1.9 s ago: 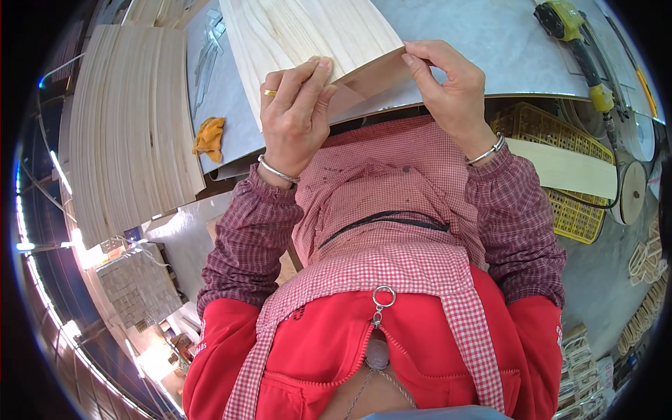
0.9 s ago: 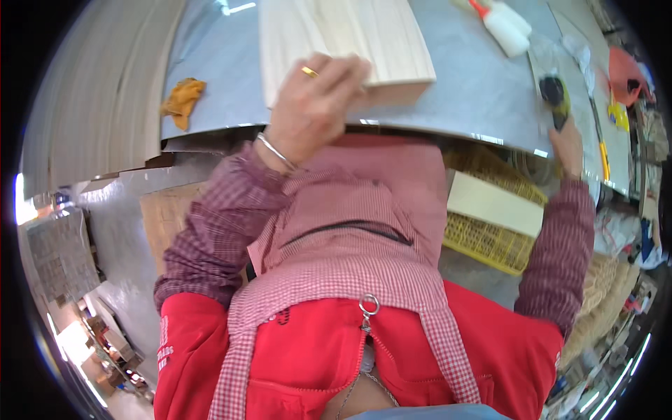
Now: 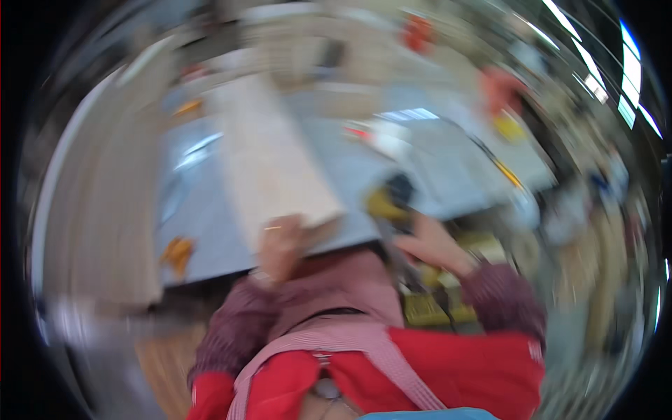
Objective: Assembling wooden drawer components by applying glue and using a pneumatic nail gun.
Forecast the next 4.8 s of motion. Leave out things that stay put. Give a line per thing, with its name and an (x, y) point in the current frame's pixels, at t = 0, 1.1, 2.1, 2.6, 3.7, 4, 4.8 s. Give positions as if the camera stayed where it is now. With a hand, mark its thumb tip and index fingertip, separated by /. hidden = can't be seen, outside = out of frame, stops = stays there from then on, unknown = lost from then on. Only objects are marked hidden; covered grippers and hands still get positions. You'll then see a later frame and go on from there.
wooden drawer assembly: (271, 163) (284, 194) (287, 201) (287, 202) (295, 201) (300, 202) (305, 207)
yellow pneumatic nail gun: (401, 220) (397, 226) (377, 219) (372, 216) (355, 226) (362, 225) (366, 239)
left hand: (305, 233)/(313, 216) (309, 232)/(309, 216) (311, 230)/(311, 216) (308, 230)/(312, 216) (320, 230)/(324, 214) (323, 229)/(327, 214) (309, 233)/(308, 218)
right hand: (402, 243)/(401, 236) (402, 236)/(412, 246) (387, 228)/(400, 237) (382, 226)/(396, 234) (368, 240)/(382, 252) (375, 238)/(389, 250) (382, 244)/(395, 254)

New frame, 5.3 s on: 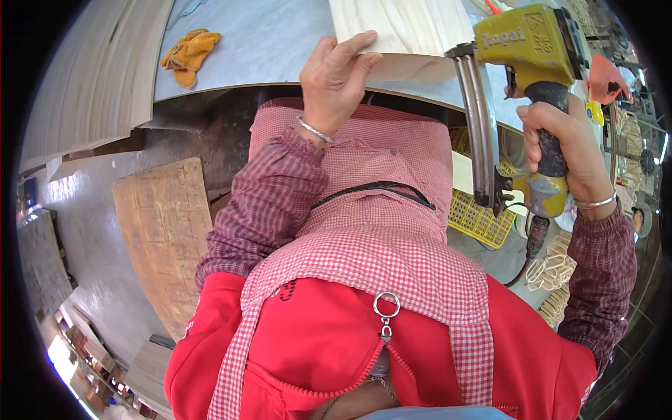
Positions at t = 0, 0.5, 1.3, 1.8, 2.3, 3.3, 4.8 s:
wooden drawer assembly: (401, 26) (409, 23) (414, 17) (424, 16) (424, 24) (429, 19) outside
yellow pneumatic nail gun: (536, 92) (529, 85) (513, 61) (513, 66) (514, 72) (517, 73) (488, 54)
left hand: (376, 60)/(372, 37) (378, 53)/(376, 36) (388, 50)/(385, 31) (372, 54)/(362, 50) (369, 51)/(361, 50) (365, 45)/(360, 48) (392, 30)/(375, 48)
right hand: (528, 111)/(534, 128) (523, 107)/(529, 122) (511, 94)/(520, 114) (510, 98)/(518, 115) (511, 98)/(519, 114) (514, 100)/(522, 115) (487, 96)/(495, 106)

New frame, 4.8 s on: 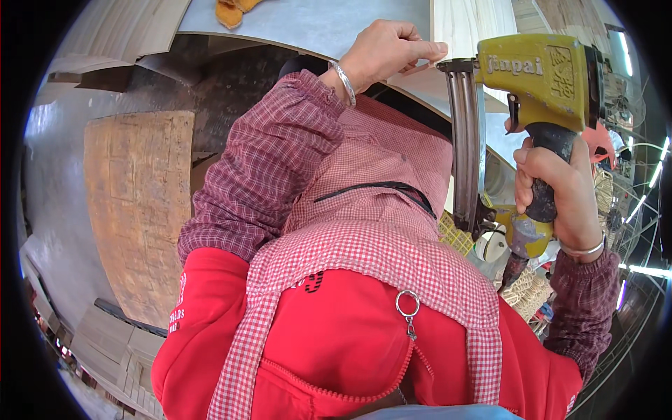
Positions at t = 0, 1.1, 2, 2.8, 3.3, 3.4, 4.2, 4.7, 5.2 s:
wooden drawer assembly: (470, 23) outside outside outside outside outside (578, 125) stops
yellow pneumatic nail gun: (541, 128) (531, 156) (530, 141) (537, 153) stops
left hand: (444, 54)/(419, 62) (399, 85)/(400, 55) (213, 3)/(187, 12) (188, 14)/outside outside outside (440, 70)/(460, 17) (480, 153)/(534, 117) (473, 174)/(532, 130)
right hand: (522, 153)/(523, 161) (521, 164)/(525, 159) (516, 140)/(524, 144) (479, 68)/(471, 68) (489, 63)/(491, 58) (493, 69)/(498, 67) (482, 108)/(477, 99) (480, 156)/(476, 150) (474, 160)/(473, 158)

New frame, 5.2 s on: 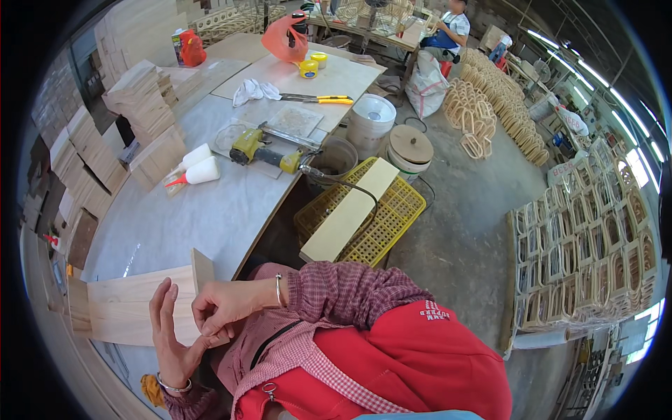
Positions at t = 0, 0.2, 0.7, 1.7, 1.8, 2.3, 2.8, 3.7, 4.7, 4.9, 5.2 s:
wooden drawer assembly: (134, 308) (134, 308) (134, 308) (134, 308) (134, 308) (135, 309) (136, 327) (144, 312) (141, 282) (139, 284) (155, 268)
left hand: (223, 338)/(177, 286) (219, 340)/(171, 293) (220, 341)/(172, 297) (191, 359)/(169, 344) (201, 362)/(180, 347) (226, 348)/(204, 330) (240, 325)/(209, 314) (167, 355)/(158, 349) (157, 294)/(157, 290) (155, 294)/(158, 296) (118, 296)/(116, 298)
right hand: (211, 339)/(212, 337) (207, 343)/(209, 341) (209, 336)/(211, 333) (235, 262)/(244, 270) (245, 257)/(253, 266) (234, 286)/(228, 282) (233, 272)/(217, 258) (236, 262)/(219, 244) (261, 259)/(249, 245) stops

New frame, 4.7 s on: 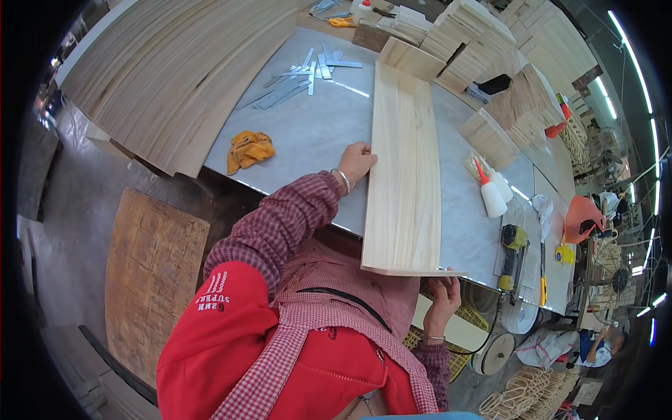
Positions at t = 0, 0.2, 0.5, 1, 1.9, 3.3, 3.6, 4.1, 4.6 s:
wooden drawer assembly: (406, 157) (405, 156) (402, 161) (383, 174) (376, 149) (362, 148) (362, 156) (378, 156) (388, 162)
white glue bottle with red nozzle: (491, 196) (491, 196) (491, 196) (491, 196) (491, 196) (491, 196) (484, 200) (494, 199) (471, 73)
left hand: (370, 157)/(372, 155) (368, 154)/(364, 156) (348, 100)/(343, 96) (365, 78)/(367, 69) (320, 162)/(333, 149) (332, 238)/(347, 208) (334, 228)/(342, 208) (337, 237)/(354, 215) (338, 241)/(356, 217)
right hand: (438, 283)/(446, 266) (437, 280)/(446, 264) (434, 277)/(440, 264) (420, 277)/(427, 267) (412, 266)/(418, 254) (460, 232)/(463, 222) (491, 200)/(499, 200) (495, 199)/(503, 197) (481, 66)/(479, 71)

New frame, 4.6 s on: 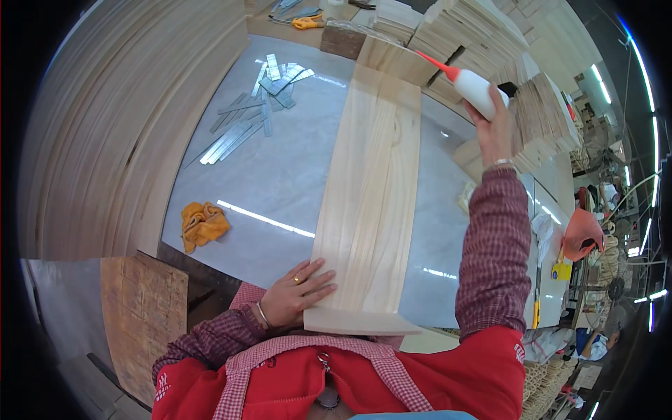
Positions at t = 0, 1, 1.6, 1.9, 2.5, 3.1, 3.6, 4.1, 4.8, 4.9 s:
wooden drawer assembly: (375, 184) (375, 184) (375, 184) (375, 184) (375, 184) (375, 184) (375, 184) (382, 186) (380, 196) (379, 198)
white glue bottle with red nozzle: (478, 91) (421, 48) (431, 52) (443, 60) (468, 77) (486, 90) (503, 190) (422, 314) (428, 314) (434, 316)
right hand: (493, 88)/(487, 89) (425, 38)/(437, 49) (434, 43)/(446, 51) (449, 52)/(459, 60) (474, 69)/(481, 79) (492, 83)/(496, 91) (521, 189)/(510, 180) (442, 314)/(440, 284) (442, 314)/(447, 286) (448, 315)/(454, 288)

